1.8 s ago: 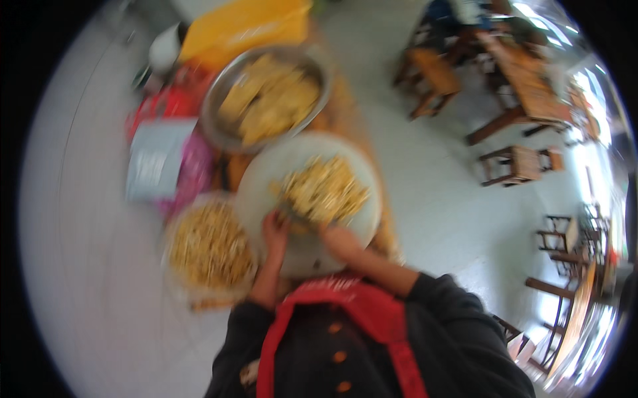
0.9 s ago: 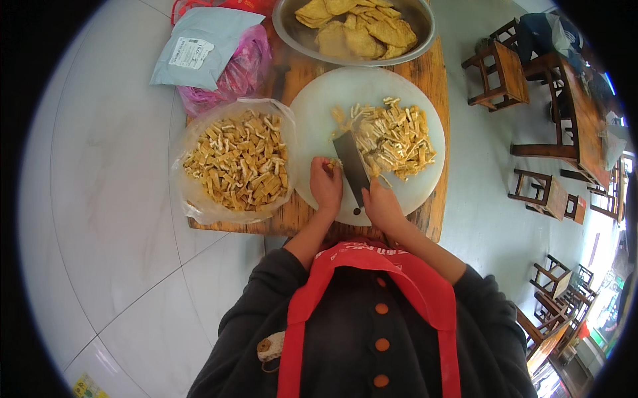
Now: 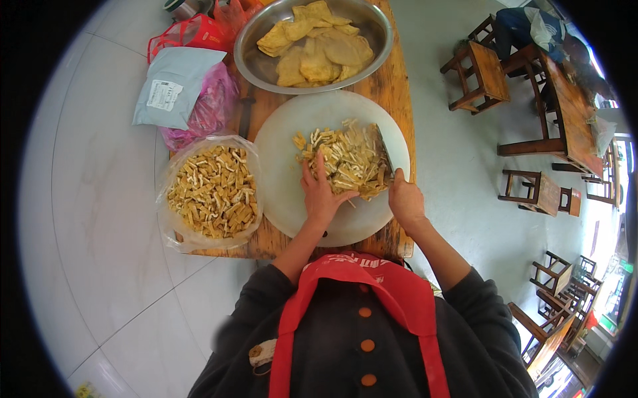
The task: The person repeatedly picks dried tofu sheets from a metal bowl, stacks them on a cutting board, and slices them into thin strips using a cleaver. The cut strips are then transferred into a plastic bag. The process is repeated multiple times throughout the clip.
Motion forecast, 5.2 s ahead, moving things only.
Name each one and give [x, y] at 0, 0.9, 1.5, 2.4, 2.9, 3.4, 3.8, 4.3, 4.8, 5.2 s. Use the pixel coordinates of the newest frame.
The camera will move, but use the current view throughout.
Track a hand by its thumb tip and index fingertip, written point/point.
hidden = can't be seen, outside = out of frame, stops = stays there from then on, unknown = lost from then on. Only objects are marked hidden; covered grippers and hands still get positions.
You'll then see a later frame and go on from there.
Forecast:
cleaver with wooden handle: [385, 156] [356, 160] [211, 187] [386, 164] [363, 173] stops
clear plastic bag of tofu strips: [211, 193] [211, 193] [211, 193] [216, 188] [206, 193] [187, 199] [116, 220] [166, 199] [194, 185] [181, 188]
pile of cut tofu strips: [346, 161] [329, 157] [314, 158] stops
left hand: [356, 194]/[317, 153] [336, 185]/[323, 145] [218, 200]/[195, 170] [197, 201]/[173, 162] [202, 240]/[187, 216] [163, 252]/[166, 246] [119, 266]/[117, 260] [191, 212]/[199, 190] [202, 192]/[194, 160] [184, 240]/[179, 228]
right hand: [397, 185]/[398, 179] [366, 190]/[363, 185] [231, 197]/[233, 193] [390, 181]/[395, 187] [336, 144]/[345, 132] [224, 109]/[226, 117] [91, 101]/[98, 110] [150, 131]/[161, 129] [175, 111]/[182, 110] [141, 116]/[146, 115]

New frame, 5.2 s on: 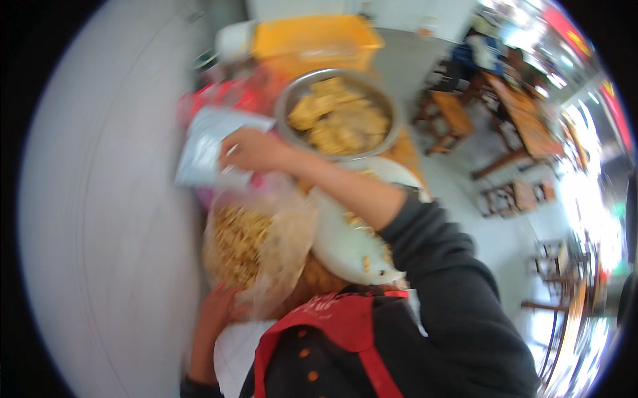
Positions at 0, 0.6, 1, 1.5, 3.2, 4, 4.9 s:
cleaver with wooden handle: [404, 218] [404, 218] [404, 218] [404, 218] [404, 218] [405, 214] [417, 214]
clear plastic bag of tofu strips: [257, 245] [228, 274] [241, 264] [259, 255] [253, 249] stops
left hand: [245, 304]/[238, 292] [243, 332]/[246, 332] [227, 325]/[225, 322] [247, 324]/[233, 290] [118, 66]/[111, 42] [371, 185]/[357, 173] [365, 240]/[347, 224]
right hand: [222, 164]/[223, 164] [156, 154]/[165, 155] [223, 152]/[225, 147] [282, 208]/[259, 206] [380, 397]/[370, 390] [413, 246]/[419, 235] [426, 231]/[427, 230]

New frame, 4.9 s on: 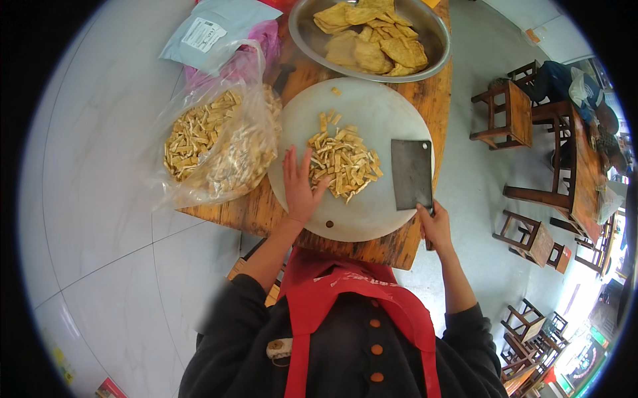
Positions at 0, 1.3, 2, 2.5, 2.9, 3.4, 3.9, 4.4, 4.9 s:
cleaver with wooden handle: [413, 178] [216, 129] [406, 146] [386, 170] [378, 172] [300, 130] [358, 132] [384, 162] [384, 162]
pile of cut tofu strips: [342, 161] [202, 122] hidden hidden hidden hidden hidden hidden hidden
small handful of tofu strips: hidden [304, 131] [340, 130] [353, 154] [354, 152] [268, 98] hidden hidden hidden
left hand: [333, 175]/[318, 148] [214, 111]/[207, 99] [314, 118]/[318, 109] [342, 150]/[346, 132] [356, 159]/[351, 132] [277, 101]/[271, 73] [252, 64]/[249, 51] [346, 54]/[326, 56] [349, 48]/[341, 53]
right hand: [414, 204]/[416, 204] [216, 144]/[220, 145] [413, 179]/[419, 179] [391, 202]/[394, 202] [375, 201]/[376, 204] [282, 164]/[286, 169] [362, 169]/[365, 173] [408, 180]/[415, 175] [399, 51]/[420, 51]

